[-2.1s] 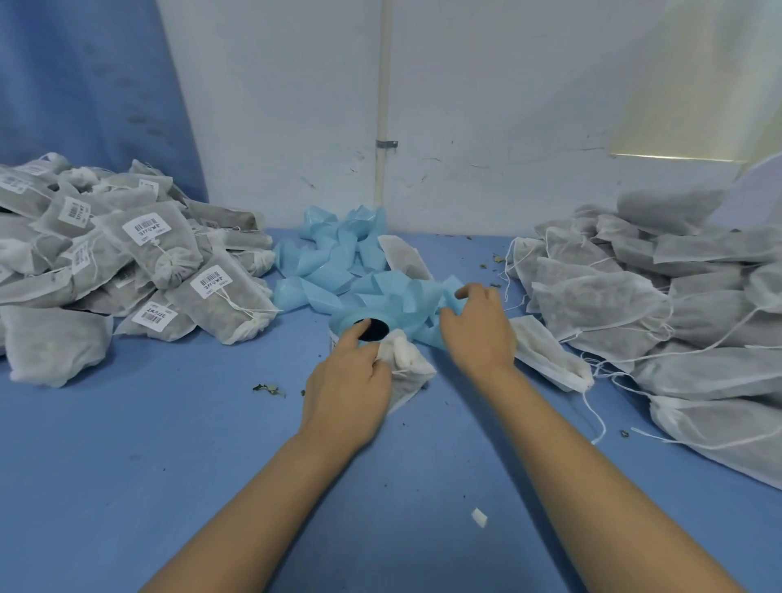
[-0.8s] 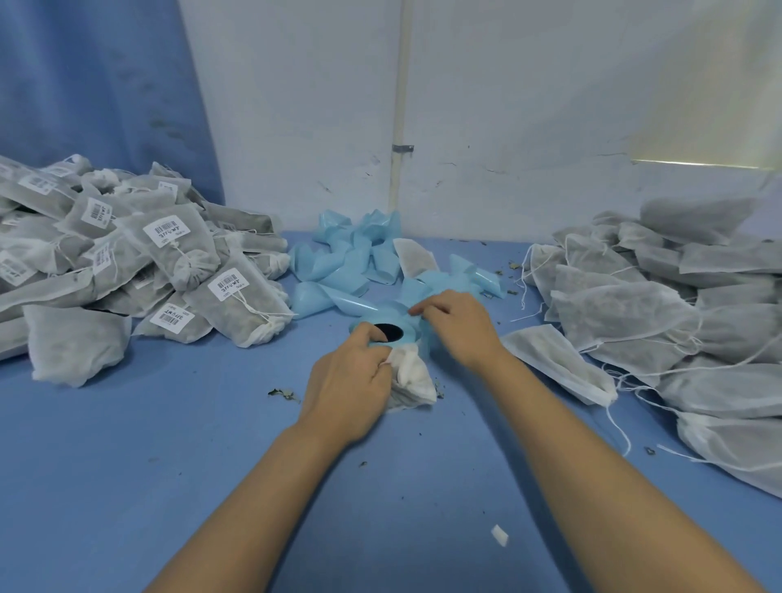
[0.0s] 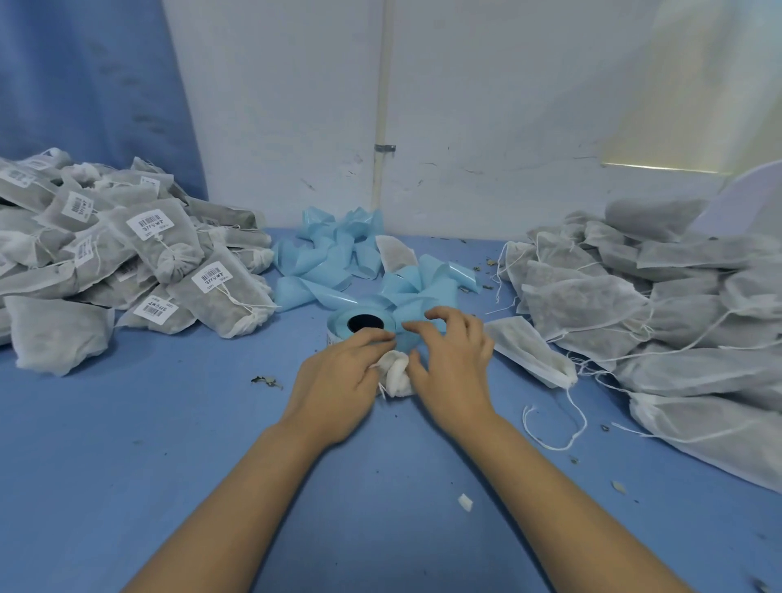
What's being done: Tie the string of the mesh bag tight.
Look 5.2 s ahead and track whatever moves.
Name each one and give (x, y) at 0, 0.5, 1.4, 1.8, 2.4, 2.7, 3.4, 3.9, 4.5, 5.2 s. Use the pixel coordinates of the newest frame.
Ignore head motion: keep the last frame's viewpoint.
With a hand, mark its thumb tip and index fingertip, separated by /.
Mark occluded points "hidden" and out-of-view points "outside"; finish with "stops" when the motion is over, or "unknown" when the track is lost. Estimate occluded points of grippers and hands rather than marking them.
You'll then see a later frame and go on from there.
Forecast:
white mesh drawstring bag: (393, 373) (403, 376) (383, 368) (376, 359) (395, 380) stops
blue barcode label roll: (362, 326) (362, 326) (369, 328) (331, 327) stops
left hand: (371, 361)/(399, 340) (371, 371)/(410, 356) (358, 353)/(377, 334) (347, 349)/(358, 357) (380, 364)/(405, 353) (375, 368)/(403, 351) (373, 369)/(407, 347) stops
right hand: (415, 348)/(406, 323) (437, 328)/(433, 303) (394, 353)/(394, 321) (420, 342)/(426, 343) (419, 346)/(416, 322) (416, 347)/(416, 312) (408, 349)/(409, 331) (410, 342)/(407, 334) (407, 346)/(404, 337) (419, 343)/(410, 340)

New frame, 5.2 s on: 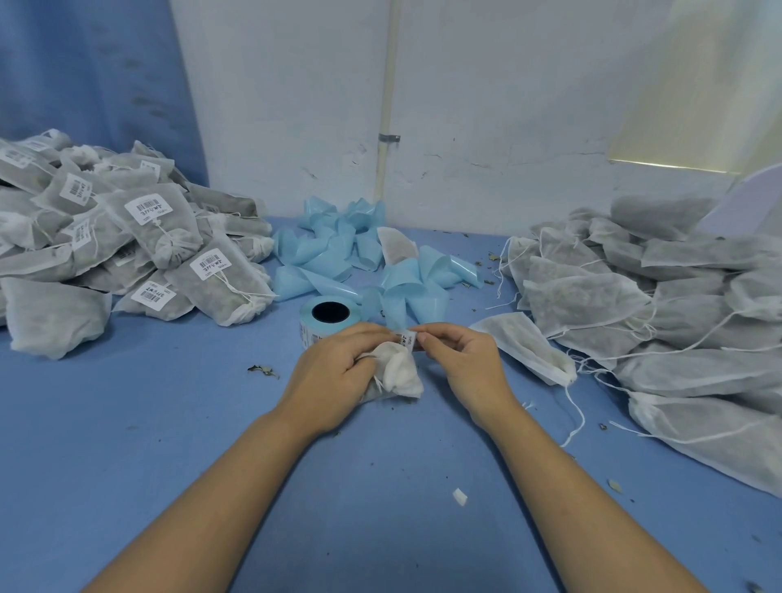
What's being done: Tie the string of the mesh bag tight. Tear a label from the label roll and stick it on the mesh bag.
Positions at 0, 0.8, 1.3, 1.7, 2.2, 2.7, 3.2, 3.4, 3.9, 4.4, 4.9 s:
white mesh drawstring bag: (392, 373) (387, 369) (387, 364) (376, 348) (380, 328) (379, 335) (385, 332) (366, 307) (375, 301) (386, 308) (415, 296)
curled blue label backing strip: (414, 291) (412, 289) (410, 292) (430, 279) stops
white barcode label: (407, 340) (416, 333) (421, 328) (458, 312) (435, 313) (417, 320) (427, 323) (436, 307) (401, 325) (402, 338) (420, 326)
left hand: (370, 357)/(405, 336) (367, 366)/(401, 352) (366, 361)/(400, 345) (352, 343)/(377, 305) (385, 343)/(388, 315) (376, 349)/(396, 321) (379, 345)/(390, 318) (374, 312)/(367, 290) (385, 307)/(372, 291) (387, 297)/(392, 292) (409, 323)/(416, 320)
right hand: (418, 336)/(409, 333) (405, 342)/(402, 341) (424, 327)/(417, 323) (465, 315)/(466, 304) (443, 318)/(452, 301) (416, 330)/(416, 323) (429, 325)/(430, 329) (444, 309)/(448, 309) (403, 325)/(404, 331) (389, 325)/(402, 330) (427, 311)/(425, 318)

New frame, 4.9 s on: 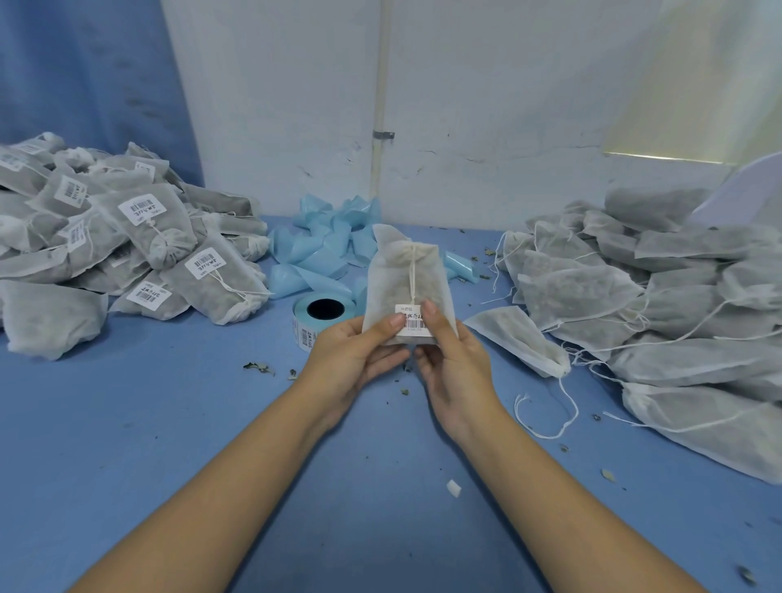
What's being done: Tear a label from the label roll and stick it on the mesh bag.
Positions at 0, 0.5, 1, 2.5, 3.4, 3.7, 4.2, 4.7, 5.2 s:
white mesh drawstring bag: (408, 291) (288, 178) hidden hidden hidden hidden hidden hidden hidden
white mesh drawstring bag: (520, 339) (520, 339) (520, 339) (436, 324) (435, 312) (437, 312) (455, 317) stops
white barcode label: (413, 320) (311, 198) hidden hidden hidden hidden hidden hidden hidden
left hand: (402, 318)/(410, 315) (341, 240)/(333, 240) (389, 293)/(416, 297) (411, 342)/(417, 349) (407, 337)/(413, 349) (411, 344)/(422, 334) (416, 367)/(438, 341) (421, 353)/(423, 360) (422, 340)/(421, 346)
right hand: (420, 305)/(418, 312) (425, 307)/(423, 318) (459, 330)/(451, 320) (454, 336)/(446, 320) (421, 336)/(415, 359) (416, 349)/(406, 363) (433, 342)/(429, 340) (439, 333)/(431, 334) (443, 332)/(441, 347)

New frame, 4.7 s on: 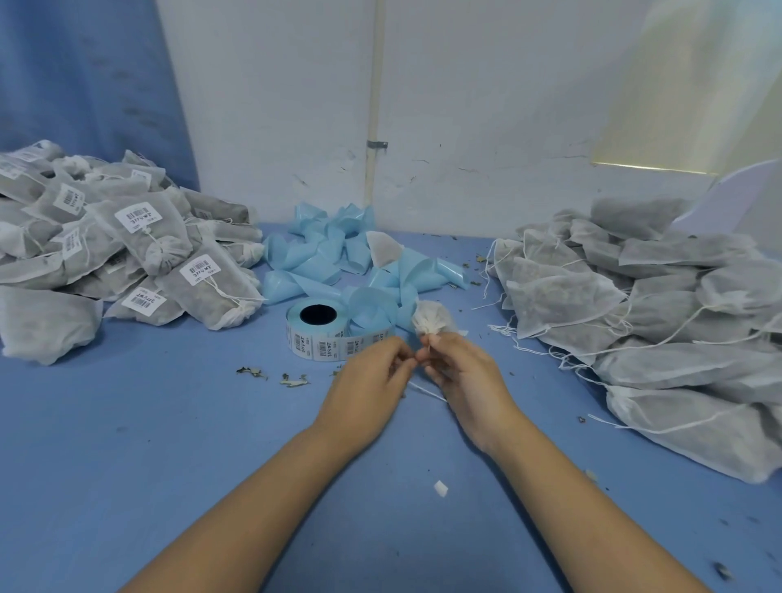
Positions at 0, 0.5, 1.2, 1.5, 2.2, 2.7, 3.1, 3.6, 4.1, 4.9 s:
white mesh drawstring bag: (434, 320) (437, 319) (450, 317) (451, 329) (434, 341) (443, 339) (442, 337) (436, 342) (431, 342) (395, 325)
left hand: (411, 358)/(413, 364) (411, 345)/(411, 351) (411, 339)/(426, 330) (426, 357)/(439, 363) (391, 330)/(400, 339) (404, 341)/(412, 344) (405, 340)/(416, 344) (408, 344)/(418, 345) (407, 362)/(419, 354) (365, 306)/(374, 284)
right hand: (428, 338)/(420, 339) (432, 336)/(431, 351) (424, 354)/(412, 316) (436, 339)/(428, 325) (410, 345)/(409, 341) (412, 355)/(415, 357) (413, 350)/(413, 354) (441, 336)/(441, 335) (456, 331)/(452, 332) (423, 338)/(438, 340)

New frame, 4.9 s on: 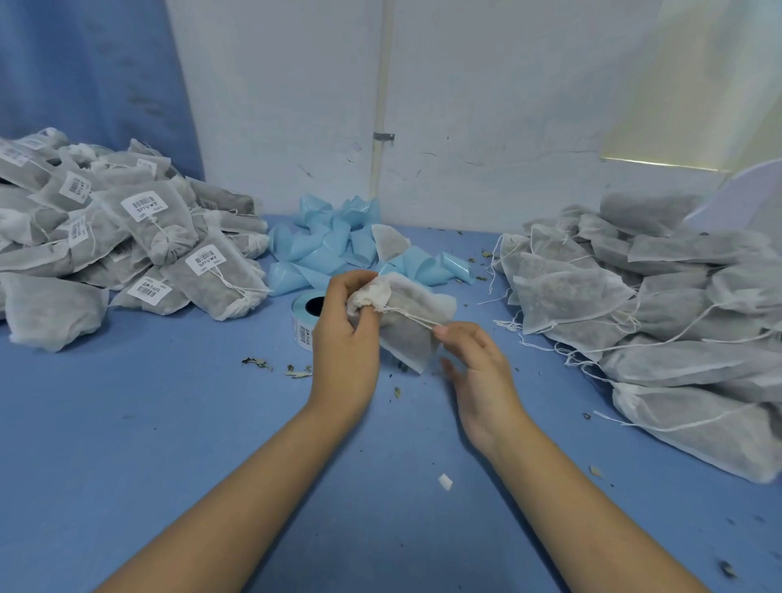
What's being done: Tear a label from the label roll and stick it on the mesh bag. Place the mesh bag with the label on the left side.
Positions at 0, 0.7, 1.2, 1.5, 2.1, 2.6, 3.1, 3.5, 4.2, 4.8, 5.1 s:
white mesh drawstring bag: (402, 318) (393, 314) (359, 320) (363, 357) (392, 382) (392, 378) (381, 350) (372, 318) (369, 303) (389, 324) (412, 296)
curled blue label backing strip: (413, 265) (413, 265) (413, 265) (413, 265) (402, 291) (403, 291) (414, 280) stops
white barcode label: hidden hidden hidden hidden hidden hidden (440, 318) (435, 319) (394, 330) (402, 352) (416, 329)
left hand: (372, 298)/(381, 276) (396, 307)/(392, 294) (349, 308)/(349, 304) (349, 333)/(350, 345) (394, 367)/(423, 347) (388, 361)/(413, 346) (377, 334)/(378, 286) (374, 307)/(368, 292) (373, 287)/(366, 282) (394, 304)/(404, 306) (417, 302)/(421, 306)
right hand: (429, 331)/(445, 334) (415, 336)/(426, 340) (402, 358)/(408, 332) (403, 367)/(402, 329) (418, 342)/(409, 322) (429, 333)/(421, 329) (449, 334)/(447, 320) (437, 330)/(440, 326) (386, 337)/(385, 348) (398, 337)/(411, 324) (418, 316)/(416, 308)

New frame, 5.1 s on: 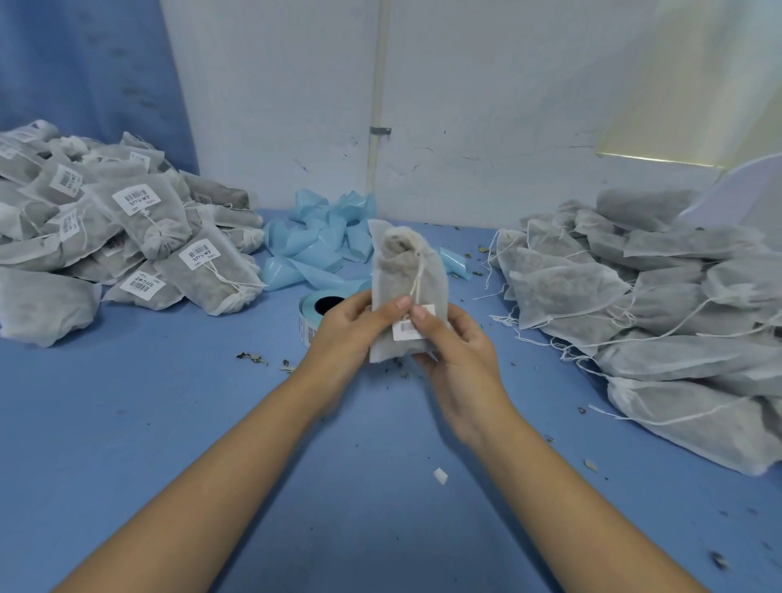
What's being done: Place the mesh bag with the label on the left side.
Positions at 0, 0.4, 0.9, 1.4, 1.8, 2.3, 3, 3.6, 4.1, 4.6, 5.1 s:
white mesh drawstring bag: (408, 291) (414, 289) (249, 181) (236, 194) stops
white mesh drawstring bag: (567, 291) (567, 291) (567, 291) (567, 291) (561, 285) (558, 278) (440, 317) (498, 302) (475, 316) (481, 312) (492, 311)
left hand: (413, 297)/(417, 301) (411, 315)/(419, 324) (338, 256)/(297, 235) (401, 303)/(415, 291) (421, 310)/(441, 301) (435, 333)/(458, 327) (424, 306)/(427, 317) (432, 348)/(439, 341) (424, 346)/(435, 338) (438, 360)/(457, 332) (446, 359)/(462, 342)
right hand: (413, 311)/(411, 302) (427, 304)/(426, 307) (431, 318)/(433, 319) (511, 327)/(538, 303) (536, 316)/(549, 297) (549, 311)/(546, 293) (459, 341)/(453, 300) (466, 318)/(456, 321) (441, 334)/(427, 351) (452, 336)/(451, 338) (467, 331)/(463, 327)

